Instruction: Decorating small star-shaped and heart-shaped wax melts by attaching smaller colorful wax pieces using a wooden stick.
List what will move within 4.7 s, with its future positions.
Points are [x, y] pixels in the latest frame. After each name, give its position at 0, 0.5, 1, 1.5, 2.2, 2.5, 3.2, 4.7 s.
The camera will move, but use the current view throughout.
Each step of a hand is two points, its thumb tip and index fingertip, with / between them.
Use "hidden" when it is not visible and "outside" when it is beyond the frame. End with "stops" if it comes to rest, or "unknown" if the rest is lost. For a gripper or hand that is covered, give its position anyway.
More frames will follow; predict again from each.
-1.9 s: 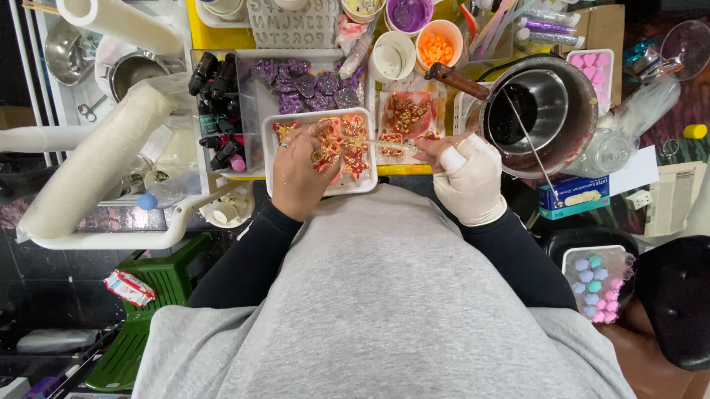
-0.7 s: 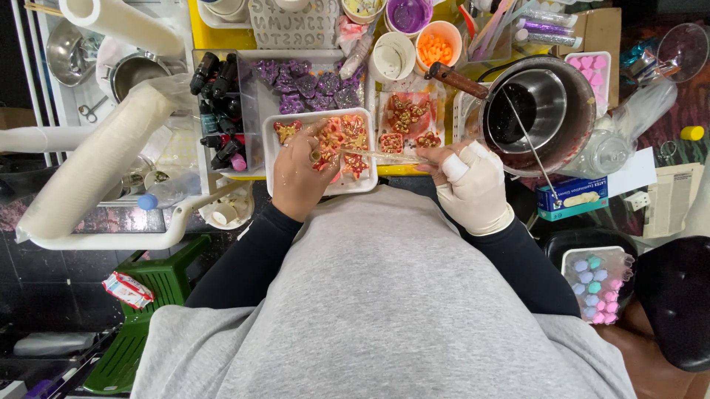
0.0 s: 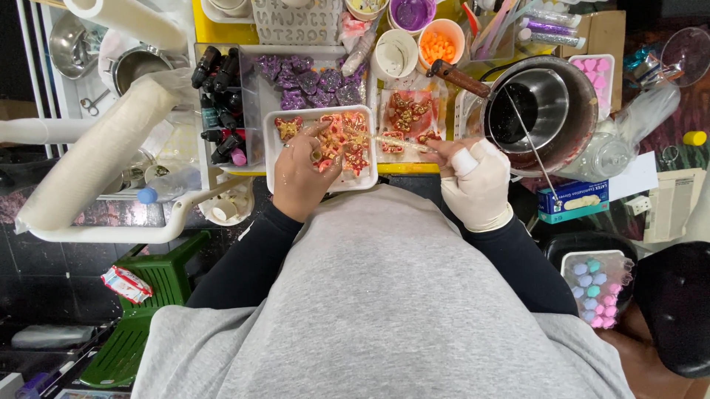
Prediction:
clear plastic pipette stick: [397, 143] [389, 146] [378, 160] [369, 162] [360, 157] [351, 156] [383, 155] [388, 154]
flower-shaped pink wax melt: [332, 142] [305, 148] [292, 168] [288, 159] [282, 147] [282, 146] hidden hidden
round pink and yellow wax melt: hidden [328, 168] [328, 168] [328, 168] [328, 168] [328, 168] [328, 168] [315, 154]
left hand: [340, 154]/[317, 149] [316, 165]/[297, 135] [296, 179]/[278, 167] [315, 176]/[301, 160] [316, 169]/[315, 156] [318, 171]/[318, 155] [332, 179]/[321, 157] [319, 167]/[306, 152]
right hand: [430, 154]/[434, 146] [417, 159]/[421, 147] [408, 166]/[407, 156] [405, 163]/[396, 151] [397, 163]/[384, 145] [384, 160]/[365, 142] [417, 163]/[417, 151] [422, 163]/[424, 154]

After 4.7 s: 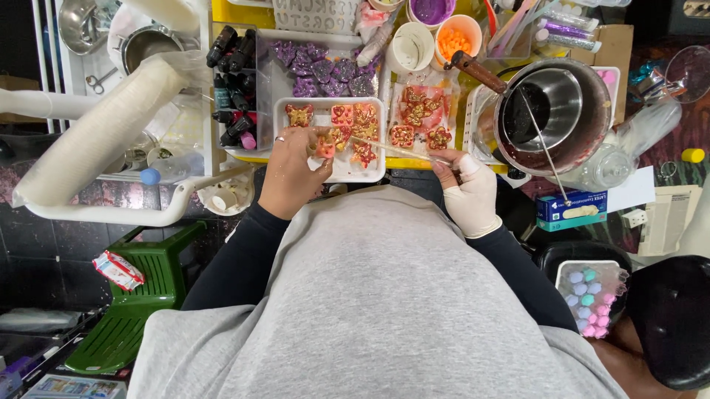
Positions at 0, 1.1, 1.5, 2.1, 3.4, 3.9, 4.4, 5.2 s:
clear plastic pipette stick: [399, 151] [378, 163] [381, 150] [379, 153] [393, 163] [389, 158] [389, 160] [383, 163]
round pink and yellow wax melt: [325, 146] [344, 135] [339, 138] [334, 138] [334, 143] [334, 147] stops
left hand: [328, 160]/[317, 144] [349, 152]/[327, 128] [345, 152]/[328, 127] [342, 152]/[325, 128] [330, 158]/[321, 130] [326, 162]/[321, 146] [324, 160]/[318, 144] [322, 160]/[312, 146]
right hand: [433, 162]/[435, 153] [400, 181]/[409, 169] [401, 172]/[409, 162] [403, 173]/[410, 162] [436, 180]/[434, 176] [433, 177]/[428, 171] [425, 175]/[426, 164] [422, 175]/[423, 164]

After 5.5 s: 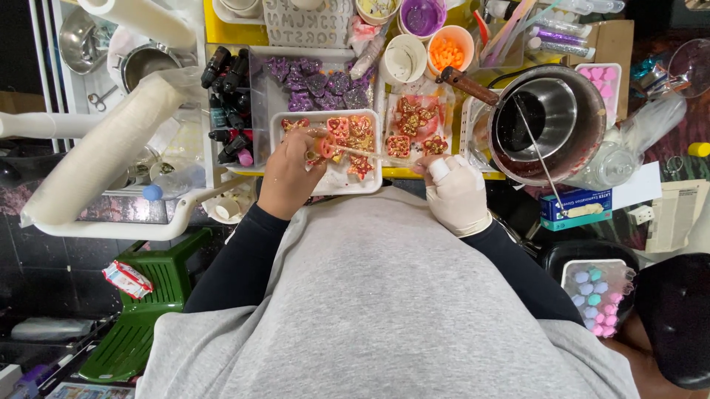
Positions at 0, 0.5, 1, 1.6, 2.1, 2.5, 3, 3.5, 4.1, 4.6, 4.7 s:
clear plastic pipette stick: [377, 156] [383, 155] [382, 155] [378, 149] [408, 145] [400, 146] [391, 154] [428, 135] [445, 160] [426, 176] [415, 173]
round pink and yellow wax melt: [326, 146] [328, 145] [328, 147] [328, 149] [334, 151] [334, 153] [334, 168] [329, 166] [338, 165] stops
square red glittered wax melt: [397, 145] [397, 145] [397, 145] [397, 145] [397, 145] [397, 145] [397, 145] [397, 145] [411, 139] [373, 139] [353, 141]
left hand: [322, 163]/[310, 147] [324, 160]/[311, 146] [324, 163]/[311, 146] [323, 166]/[312, 149] [337, 166]/[306, 153] [336, 167]/[308, 155] [332, 182]/[332, 157] [330, 175]/[337, 154] [400, 158]/[399, 130] [369, 153]/[359, 129] [346, 157]/[334, 139]
right hand: [422, 170]/[422, 166] [420, 171]/[424, 160] [421, 172]/[421, 165] [416, 170]/[418, 159] [431, 165]/[441, 156] [424, 166]/[432, 155] [419, 170]/[425, 161] [436, 172]/[443, 161] [456, 186]/[467, 177] [445, 190]/[455, 181] [437, 187]/[448, 178]

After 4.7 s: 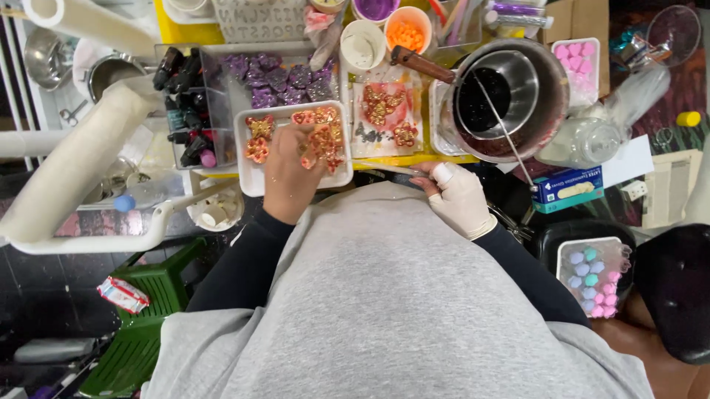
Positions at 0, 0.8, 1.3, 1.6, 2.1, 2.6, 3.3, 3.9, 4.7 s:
clear plastic pipette stick: [390, 168] [362, 158] [353, 154] [359, 148] [361, 141] [376, 140] [366, 119] [371, 113] [400, 134]
small tube of gold glitter: hidden hidden hidden hidden [266, 148] [300, 131] [328, 135] stops
square red glittered wax melt: [319, 141] [303, 143] [306, 143] [301, 144] [309, 140] [338, 118] [368, 123] stops
left hand: [320, 157]/[304, 140] [292, 161]/[289, 153] [303, 162]/[291, 149] [305, 162]/[286, 136] [299, 150]/[292, 146] [322, 119]/[336, 120] [359, 130]/[363, 122] [359, 132]/[368, 125] [356, 130]/[366, 128]
right hand: [413, 180]/[424, 171] [397, 164]/[392, 161] [393, 162]/[393, 158] [394, 159]/[394, 150] [395, 156]/[399, 146] [394, 157]/[394, 146] [381, 151]/[378, 138] [383, 151]/[381, 133] [406, 155]/[404, 146]

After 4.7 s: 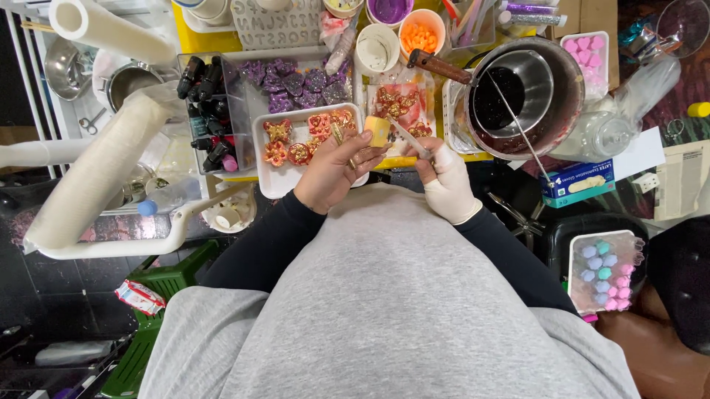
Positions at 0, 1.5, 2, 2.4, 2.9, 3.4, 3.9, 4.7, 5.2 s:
clear plastic pipette stick: [408, 137] [376, 130] [382, 132] [382, 135] [409, 131] [408, 145] [402, 146] [390, 175] [390, 175]
small tube of gold glitter: [341, 140] hidden hidden [265, 168] [292, 141] [325, 149] [313, 155] [311, 162] [321, 155]
square red glittered wax melt: [376, 131] [287, 182] [284, 176] [297, 178] stops
left hand: [364, 134]/[374, 132] [293, 195]/[275, 178] [285, 186]/[270, 171] [286, 165]/[265, 164] [299, 147]/[298, 137] [338, 151]/[335, 137] [323, 157]/[314, 144] [322, 169]/[309, 154] [333, 162]/[321, 148]
right hand: [415, 158]/[413, 148] [391, 157]/[391, 152] [393, 156]/[392, 153] [398, 157]/[398, 146] [413, 164]/[416, 159] [420, 178]/[430, 170] [406, 167]/[421, 149] [396, 120]/[396, 119] [395, 116]/[398, 111]

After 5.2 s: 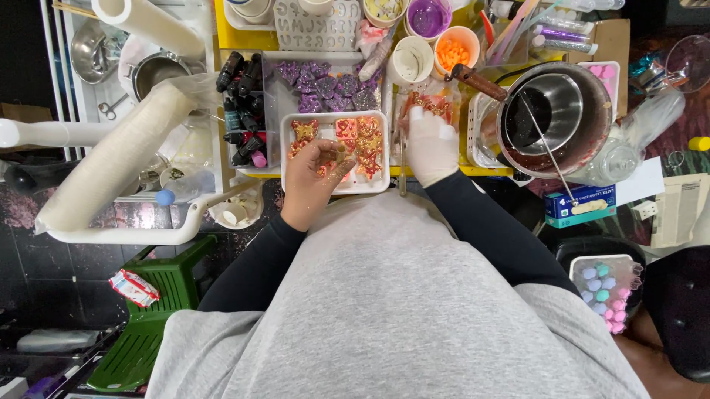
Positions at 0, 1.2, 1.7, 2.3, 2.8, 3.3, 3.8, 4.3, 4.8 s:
small tube of gold glitter: [339, 156] [391, 168] [392, 173] [394, 178] [403, 175] [396, 179] [421, 162] [551, 100] [582, 24]
left hand: [352, 164]/[340, 150] [399, 171]/[398, 158] [396, 173]/[402, 157] [397, 169]/[410, 169] [405, 163]/[412, 176] [393, 166]/[403, 172] [403, 168]/[414, 165] [401, 146]/[408, 136] [379, 151]/[385, 144]
right hand: [413, 126]/[416, 121] [404, 166]/[402, 158] [405, 167]/[405, 162] [404, 163]/[402, 155] [386, 193]/[407, 139] [387, 197]/[400, 151] [407, 178]/[405, 136] [575, 125]/[584, 117] [600, 37]/[610, 27]

